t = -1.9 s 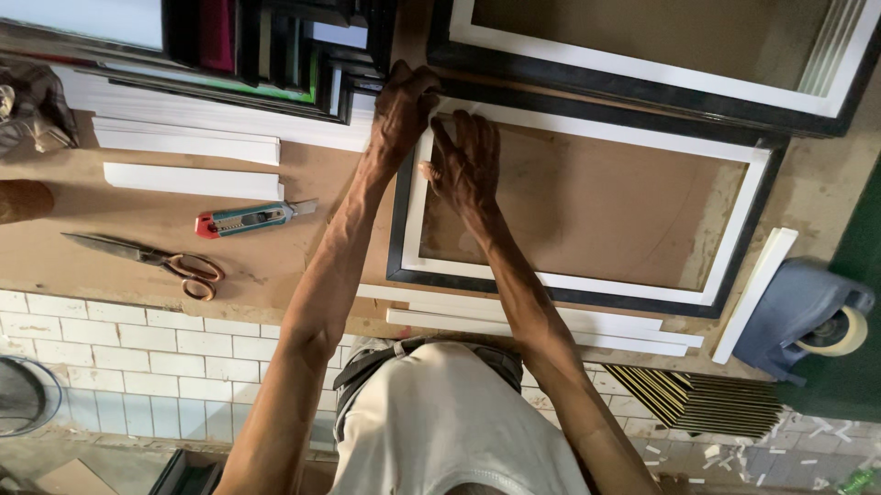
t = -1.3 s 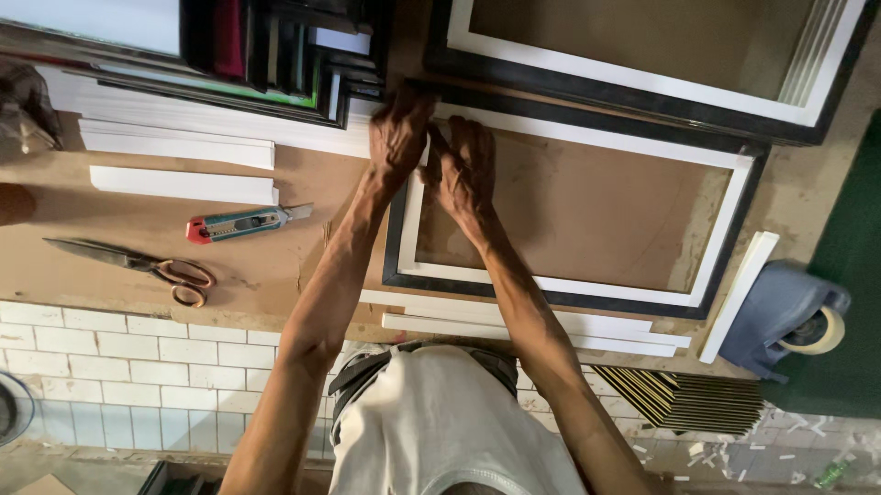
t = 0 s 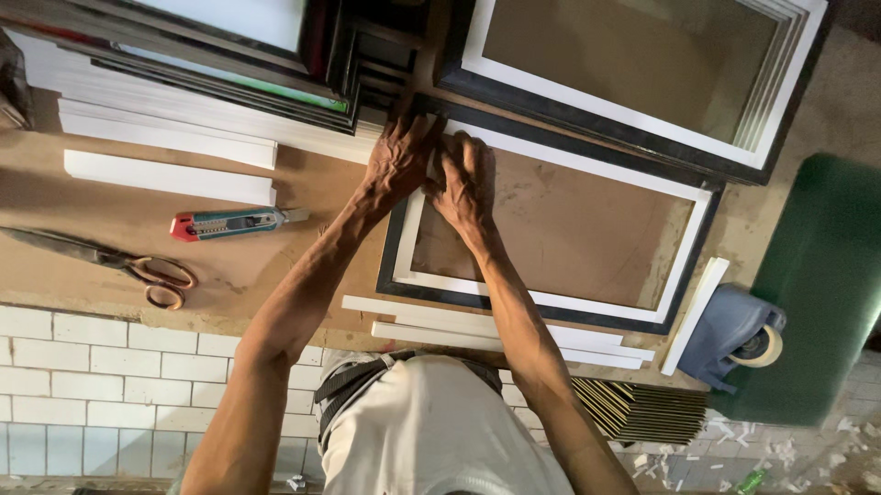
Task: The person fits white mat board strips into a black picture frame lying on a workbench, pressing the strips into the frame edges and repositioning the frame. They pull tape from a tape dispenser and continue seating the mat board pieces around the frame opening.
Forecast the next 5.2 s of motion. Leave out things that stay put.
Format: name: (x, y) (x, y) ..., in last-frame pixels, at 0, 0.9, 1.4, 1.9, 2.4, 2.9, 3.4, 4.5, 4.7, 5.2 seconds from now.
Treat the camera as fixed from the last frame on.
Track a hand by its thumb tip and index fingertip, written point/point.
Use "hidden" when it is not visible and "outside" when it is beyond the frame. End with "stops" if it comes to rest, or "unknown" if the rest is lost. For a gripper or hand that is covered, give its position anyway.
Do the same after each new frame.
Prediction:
piece of clear tape: hidden hidden hidden (691, 370) (688, 381) (679, 395) (547, 348) (413, 298) stops
left hand: (434, 143)/(447, 107) (406, 141)/(419, 114) (393, 212)/(390, 193) (370, 248)/(374, 231) (371, 248)/(373, 232) (371, 242)/(378, 231) (375, 245)/(387, 232) (398, 272)/(398, 268) (396, 280)/(396, 270) (398, 272)/(404, 271)
right hand: (425, 188)/(440, 141) (436, 213)/(468, 175) (710, 386)/(711, 379) (699, 379)/(700, 365) (684, 390)/(686, 387) (676, 409)/(681, 399) (530, 357)/(578, 335) (398, 308)/(428, 297) (398, 306)/(428, 296) (401, 321)/(431, 310)

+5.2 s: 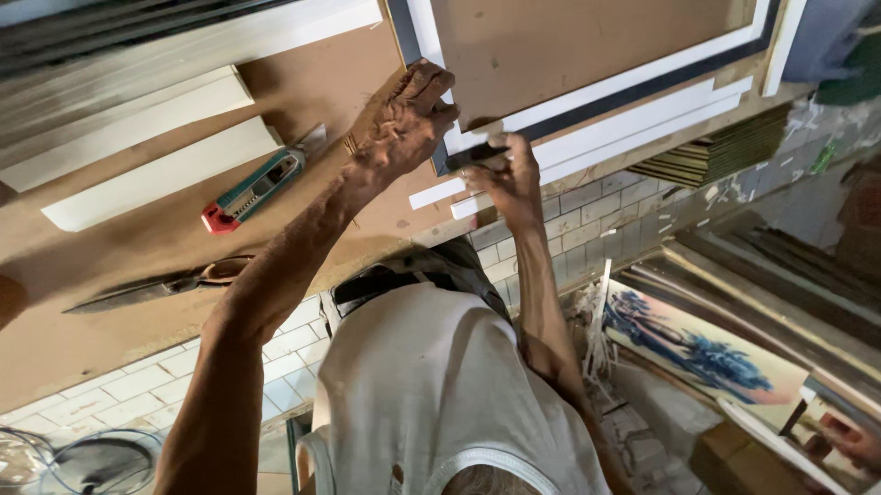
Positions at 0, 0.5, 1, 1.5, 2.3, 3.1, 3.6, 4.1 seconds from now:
black picture frame with white mat: (578, 39) (578, 39) (578, 39) (578, 39) (578, 39) (578, 39) (578, 39) outside
left hand: (442, 118)/(448, 114) (439, 119)/(442, 121) (463, 145)/(445, 111) (452, 153)/(447, 111) (457, 145)/(452, 109) (452, 149)/(448, 128) (458, 154)/(450, 122) (445, 155)/(449, 108)
right hand: (469, 170)/(492, 143) (463, 154)/(484, 131) (464, 156)/(482, 126) (476, 192)/(491, 166) (511, 241)/(517, 223) (506, 228)/(511, 212) (505, 229)/(513, 213) (563, 191)/(571, 172)

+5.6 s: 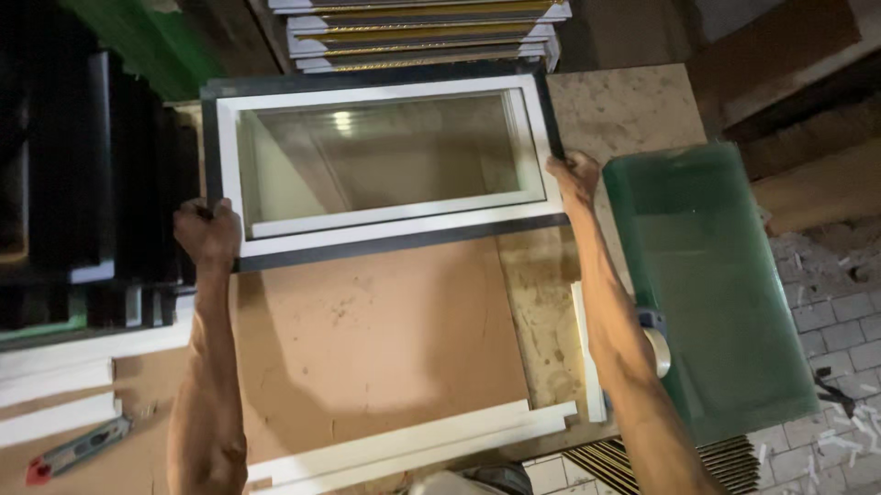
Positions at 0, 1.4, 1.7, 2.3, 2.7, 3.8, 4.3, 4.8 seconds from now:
black picture frame with white mat: (385, 165) (370, 169) (469, 293) stops
empty black picture frame: hidden hidden hidden hidden hidden outside outside (409, 360)
left hand: (224, 192)/(210, 199) (275, 259)/(235, 246) (263, 259)/(212, 247) (407, 464)/(405, 453) (421, 483)/(421, 474) outside outside (399, 434)/(409, 416)
right hand: (547, 156)/(553, 155) (538, 225)/(550, 201) (541, 233)/(569, 192) outside outside outside outside (493, 431)/(480, 412)

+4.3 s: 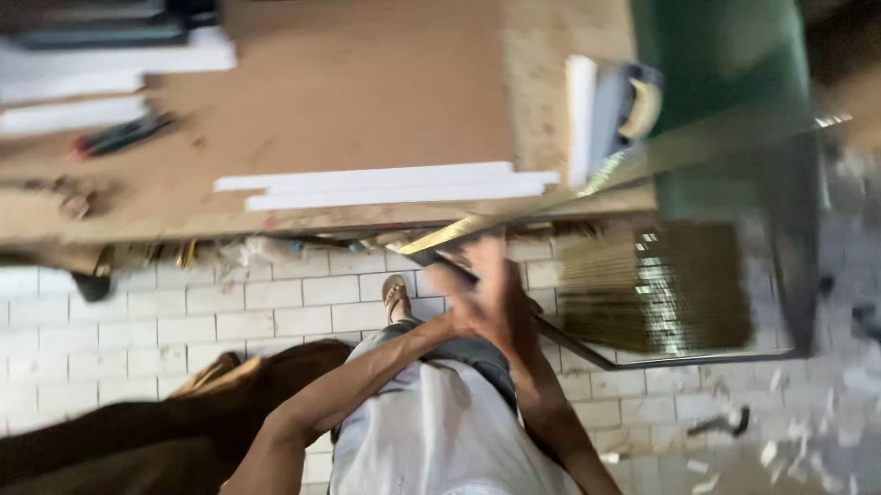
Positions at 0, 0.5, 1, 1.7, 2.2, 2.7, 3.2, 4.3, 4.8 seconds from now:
empty black picture frame: (654, 261) (380, 101) (413, 64) (373, 76) (382, 66) stops
clear glass pane: (723, 83) (723, 83) (723, 83) (723, 83) (723, 83) (723, 83) (738, 27) outside outside
left hand: (516, 307)/(518, 288) (375, 168)/(389, 171) (363, 159)/(376, 171) (334, 172)/(332, 162) (375, 232)/(373, 209) (394, 190)/(396, 181) (417, 197)/(420, 191) (486, 94)/(491, 77) outside
right hand: (450, 285)/(480, 246) (468, 184)/(455, 155) (467, 159)/(455, 136) (493, 192)/(491, 167) (584, 229)/(596, 210) (725, 235)/(728, 240) (735, 239)/(738, 245) outside (790, 147)/(775, 180)

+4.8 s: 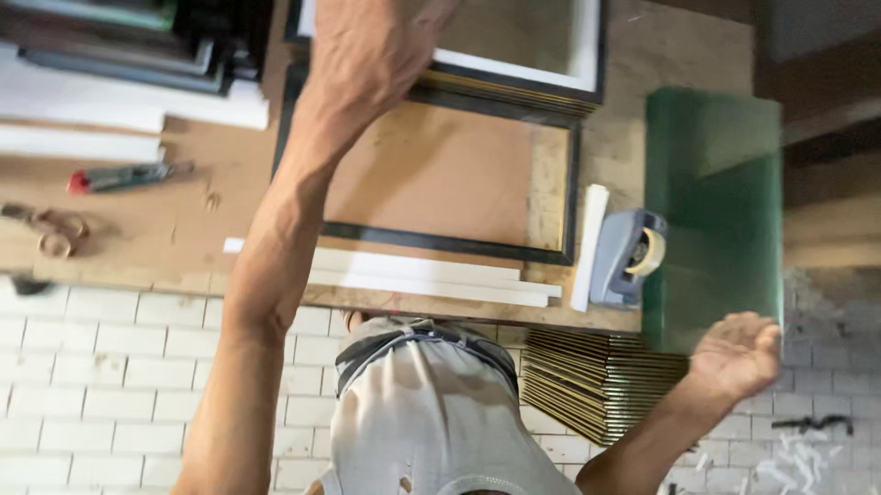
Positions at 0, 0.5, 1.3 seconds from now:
clear glass pane: (578, 186) (400, 171) (416, 153)
left hand: (421, 20)/outside (271, 184)/(264, 176) (315, 211)/(275, 189)
right hand: (771, 327)/(753, 348) (591, 220)/(587, 219) (561, 212)/(568, 196)

